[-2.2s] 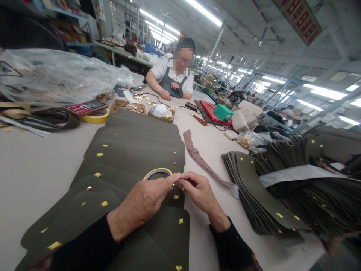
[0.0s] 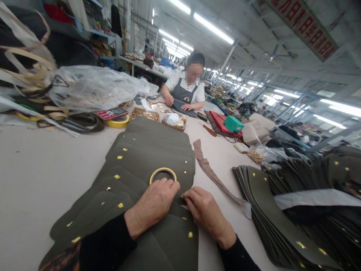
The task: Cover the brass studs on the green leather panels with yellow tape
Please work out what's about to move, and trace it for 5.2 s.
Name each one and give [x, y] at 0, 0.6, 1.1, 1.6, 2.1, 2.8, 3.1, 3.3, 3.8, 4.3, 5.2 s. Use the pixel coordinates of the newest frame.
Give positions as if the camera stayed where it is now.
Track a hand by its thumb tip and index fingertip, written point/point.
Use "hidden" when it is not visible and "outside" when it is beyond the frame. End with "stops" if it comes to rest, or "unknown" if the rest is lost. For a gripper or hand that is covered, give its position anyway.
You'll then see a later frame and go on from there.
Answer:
yellow tape roll: [163, 180] [167, 180] [171, 182] [169, 183] [166, 183] [164, 182] [164, 183] [162, 184] [166, 184] [170, 186] [164, 190]
left hand: [172, 194]/[175, 198] [174, 193]/[179, 195] [181, 195]/[187, 180] [179, 196]/[183, 193] [178, 197]/[178, 200] [173, 197]/[174, 199] [175, 198]/[175, 200] [176, 198]/[175, 200] [180, 197]/[188, 180] [184, 202]/[190, 189] [180, 203]/[179, 204]
right hand: [188, 200]/[184, 204] [188, 206]/[187, 216] [189, 194]/[183, 194] [189, 195]/[184, 198] [191, 185]/[191, 190] [187, 189]/[186, 183] [188, 194]/[182, 195] [184, 192]/[181, 194] [190, 189]/[185, 188] [188, 199]/[183, 202] [186, 205]/[185, 205]

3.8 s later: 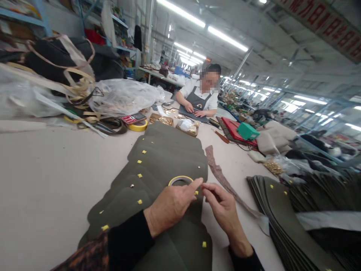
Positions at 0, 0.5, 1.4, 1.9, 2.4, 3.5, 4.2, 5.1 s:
yellow tape roll: [182, 184] [185, 186] [179, 190] [194, 194] [88, 185] [86, 198] stops
left hand: [195, 198]/[203, 182] [198, 203]/[204, 191] [195, 204]/[193, 204] [208, 211]/[205, 211] [103, 192]/[106, 189] [97, 214]/[105, 214] [98, 216]/[106, 216] [95, 216]/[108, 215]
right hand: [204, 191]/[199, 189] [202, 201]/[197, 203] [199, 206]/[199, 207] [203, 193]/[204, 198] [169, 229]/[163, 217] [135, 188]/[135, 195] [135, 186]/[135, 180] [133, 184]/[132, 192]

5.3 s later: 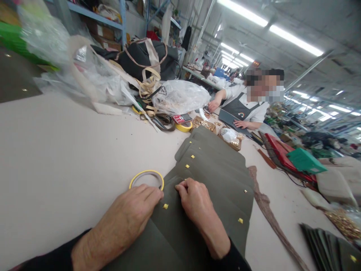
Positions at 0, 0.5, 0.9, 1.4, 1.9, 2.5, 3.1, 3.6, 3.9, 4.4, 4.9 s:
yellow tape roll: [147, 184] [142, 175] [184, 178] [225, 181] [236, 205] [261, 235] [241, 217] [232, 178] [235, 182] [234, 193] [221, 196]
fanned stack of green leather panels: [195, 212] [195, 212] [195, 212] [195, 212] [195, 212] [202, 199] [200, 200] [209, 196] [205, 212] stops
left hand: [155, 200]/[161, 203] [151, 190]/[153, 183] unknown
right hand: [180, 184]/[178, 191] [228, 221]/[222, 211] [266, 229]/[255, 218] [263, 228]/[257, 217] [258, 231]/[256, 219] [214, 194]/[215, 181] [212, 205]/[204, 198] [222, 203]/[222, 193] [263, 205]/[257, 196] [258, 229]/[250, 222] [249, 257]/[241, 248]

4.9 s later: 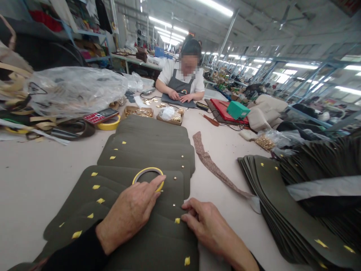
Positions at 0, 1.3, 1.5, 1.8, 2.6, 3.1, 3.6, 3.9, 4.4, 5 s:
yellow tape roll: [148, 181] [151, 195] [145, 194] [146, 193] [146, 192] [145, 189] [148, 194] [152, 189] [151, 179] [151, 180]
left hand: [157, 194]/[164, 179] [165, 211]/[165, 218] [160, 212]/[161, 218] [156, 214]/[158, 217] [155, 211]/[159, 214] [154, 206]/[163, 201] [161, 207]/[166, 185] [165, 203]/[170, 199] [164, 192]/[166, 196] [162, 197]/[164, 199]
right hand: [185, 218]/[180, 214] [174, 203]/[173, 210] [178, 194]/[181, 199] [176, 202]/[177, 208] [180, 207]/[176, 211] [176, 203]/[176, 213] [173, 207]/[166, 203] [175, 201]/[170, 207] [178, 180]/[179, 184] [177, 182]/[174, 182]

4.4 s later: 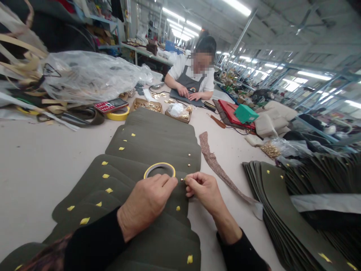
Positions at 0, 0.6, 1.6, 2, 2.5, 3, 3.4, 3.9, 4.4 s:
yellow tape roll: [160, 174] [158, 175] [157, 166] [165, 181] [166, 184] [164, 172] [163, 176] stops
left hand: [172, 188]/[173, 192] [168, 193]/[170, 196] [165, 179]/[174, 176] [176, 191]/[184, 173] [175, 193]/[179, 198] [175, 188]/[176, 190] [172, 191]/[174, 196] stops
right hand: [185, 178]/[185, 182] [183, 179]/[180, 179] [185, 195]/[181, 199] [188, 193]/[182, 189] [188, 195]/[182, 199] [193, 184]/[193, 187] [190, 191]/[189, 196] [188, 193]/[187, 199] [187, 194]/[183, 194]

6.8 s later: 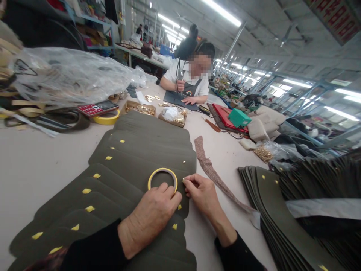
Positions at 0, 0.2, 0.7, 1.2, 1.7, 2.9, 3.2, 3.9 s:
yellow tape roll: [162, 182] [162, 182] [161, 183] [152, 183] [162, 185] [157, 174] [156, 175] [155, 178]
left hand: [172, 202]/[173, 204] [172, 202]/[173, 205] [171, 200]/[172, 203] [165, 194]/[168, 199] [174, 199]/[184, 181] [166, 191]/[168, 193] stops
right hand: [185, 180]/[183, 183] [185, 179]/[181, 182] [186, 182]/[182, 184] [183, 201]/[179, 205] [185, 197]/[178, 195] [184, 190]/[182, 195] [182, 190]/[179, 191] [183, 189]/[180, 196]

